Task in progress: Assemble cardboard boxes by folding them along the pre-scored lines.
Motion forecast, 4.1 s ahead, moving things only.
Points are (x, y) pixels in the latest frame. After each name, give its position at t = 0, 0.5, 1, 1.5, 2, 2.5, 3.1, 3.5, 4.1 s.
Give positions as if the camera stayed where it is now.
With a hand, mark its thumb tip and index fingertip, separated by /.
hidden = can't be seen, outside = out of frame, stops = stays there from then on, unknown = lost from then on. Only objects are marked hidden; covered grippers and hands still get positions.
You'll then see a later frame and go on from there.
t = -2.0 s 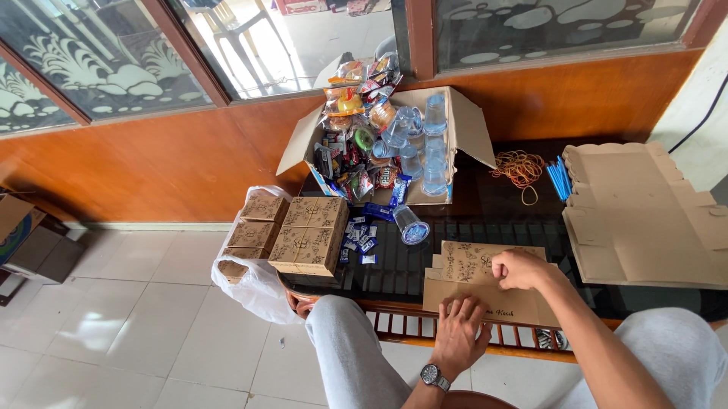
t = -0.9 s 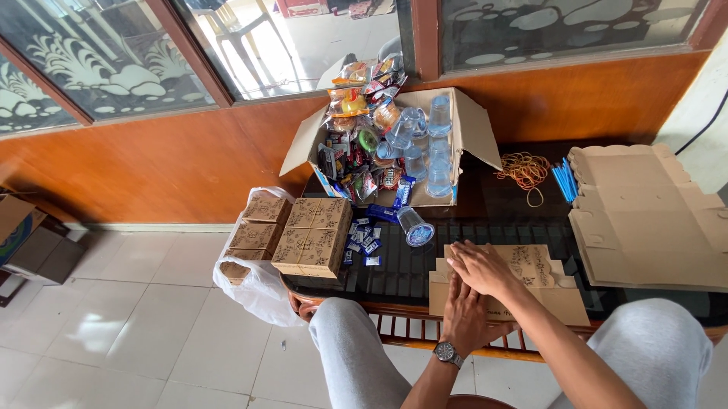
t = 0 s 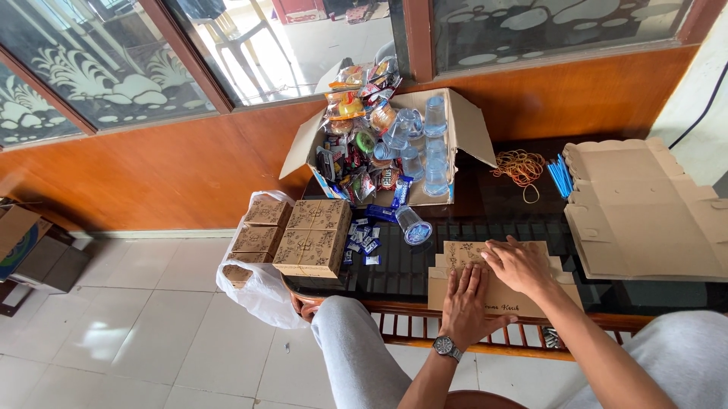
left hand: (517, 317)/(485, 266) (514, 317)/(482, 267) (513, 318)/(480, 268) (512, 318)/(480, 268) (511, 317)/(481, 267) (511, 316)/(483, 266) (511, 317)/(480, 268) (510, 316)/(480, 267) (506, 317)/(496, 297)
right hand: (485, 257)/(488, 243) (508, 257)/(511, 241) (519, 258)/(524, 241) (513, 256)/(529, 251) (479, 253)/(502, 249) (467, 257)/(468, 244) (508, 249)/(509, 243) (519, 256)/(536, 250) (504, 277)/(498, 249)

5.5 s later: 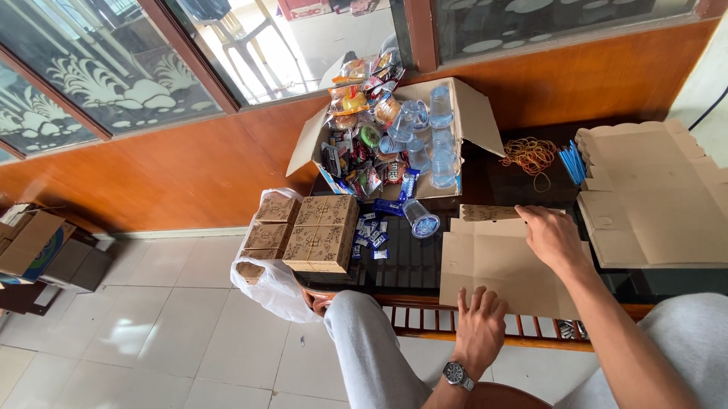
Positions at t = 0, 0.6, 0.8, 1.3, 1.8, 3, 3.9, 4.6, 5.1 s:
left hand: (496, 314)/(502, 308) (510, 313)/(505, 284) (508, 308)/(504, 281) (507, 312)/(497, 287) (499, 304)/(495, 286) (496, 300)/(483, 286) (485, 251)/(476, 233) (478, 248)/(467, 231) (477, 249)/(466, 230)
right hand: (534, 222)/(519, 205) (527, 239)/(515, 219) (523, 257)/(515, 246) (530, 286)/(512, 267) (528, 286)/(512, 278) (466, 256)/(472, 232) (483, 256)/(477, 235) (485, 261)/(485, 234) (512, 253)/(521, 234)

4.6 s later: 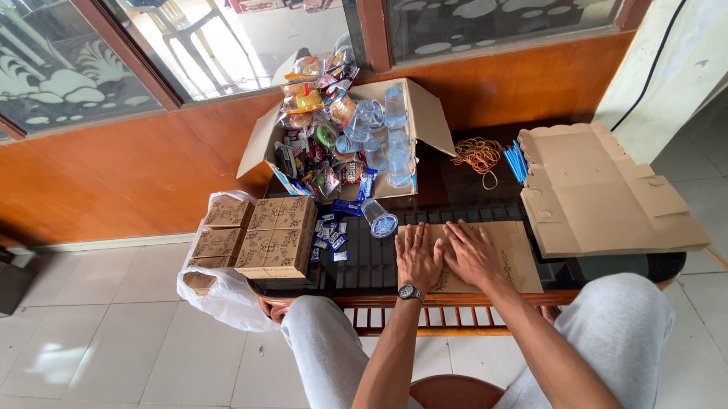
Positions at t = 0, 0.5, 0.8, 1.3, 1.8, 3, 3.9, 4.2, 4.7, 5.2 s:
brown printed cardboard box blank: (468, 257) (464, 255) (465, 256) (471, 254) (472, 249) (468, 222) (461, 220) (455, 220) (449, 217) (449, 216)
left hand: (439, 241)/(428, 225) (438, 242)/(427, 224) (438, 243)/(428, 224) (421, 241)/(423, 239) (411, 232)/(414, 226) (439, 245)/(437, 218) (473, 290)/(477, 258) (477, 285)/(486, 262) stops
right hand: (445, 253)/(445, 228) (470, 244)/(477, 226) (478, 242)/(491, 224) (462, 259)/(480, 232) (477, 275)/(478, 247) (475, 287)/(474, 258) (479, 294)/(471, 246) (478, 297)/(480, 252) (504, 274)/(522, 268) (493, 283)/(501, 265)

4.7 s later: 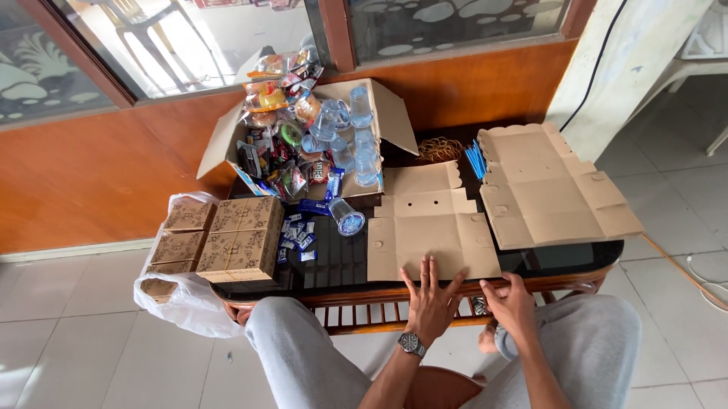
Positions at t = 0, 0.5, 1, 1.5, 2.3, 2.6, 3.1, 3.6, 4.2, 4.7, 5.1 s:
left hand: (461, 293)/(467, 267) (460, 291)/(465, 267) (459, 299)/(461, 271) (458, 298)/(450, 258) (454, 299)/(457, 266) (452, 299)/(457, 266) (447, 296)/(456, 265) (450, 294)/(454, 267) (450, 300)/(457, 265) (455, 299)/(447, 264) (428, 287)/(427, 272)
right hand: (483, 282)/(500, 275) (472, 292)/(479, 273) (460, 303)/(465, 270) (460, 306)/(464, 272) (455, 297)/(460, 254) (451, 295)/(457, 254) (454, 289)/(459, 257) (459, 306)/(466, 275) (460, 288)/(463, 265) (411, 262)/(420, 258) (426, 249)/(430, 259)

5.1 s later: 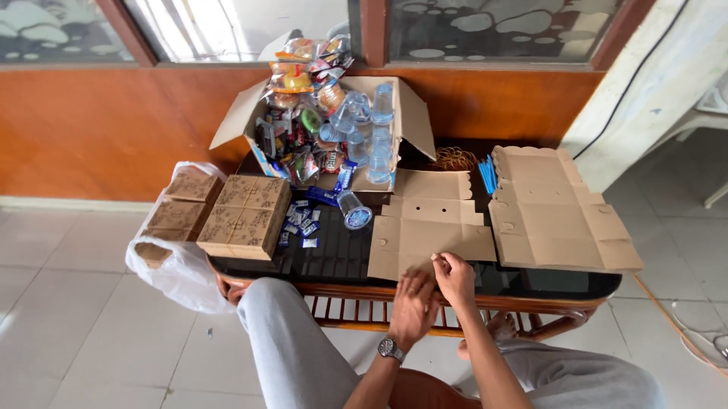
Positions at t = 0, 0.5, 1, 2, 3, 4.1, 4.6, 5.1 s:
left hand: (435, 294)/(435, 279) (402, 277)/(381, 260) (406, 278)/(378, 261) (407, 280)/(387, 259) (427, 302)/(423, 269) (423, 281)/(415, 260) stops
right hand: (435, 256)/(437, 266) (410, 262)/(431, 259) (417, 264)/(439, 259) (416, 267)/(436, 258) (424, 258)/(436, 255) (422, 267)/(420, 259) (423, 268)/(423, 260) (420, 262)/(426, 260)

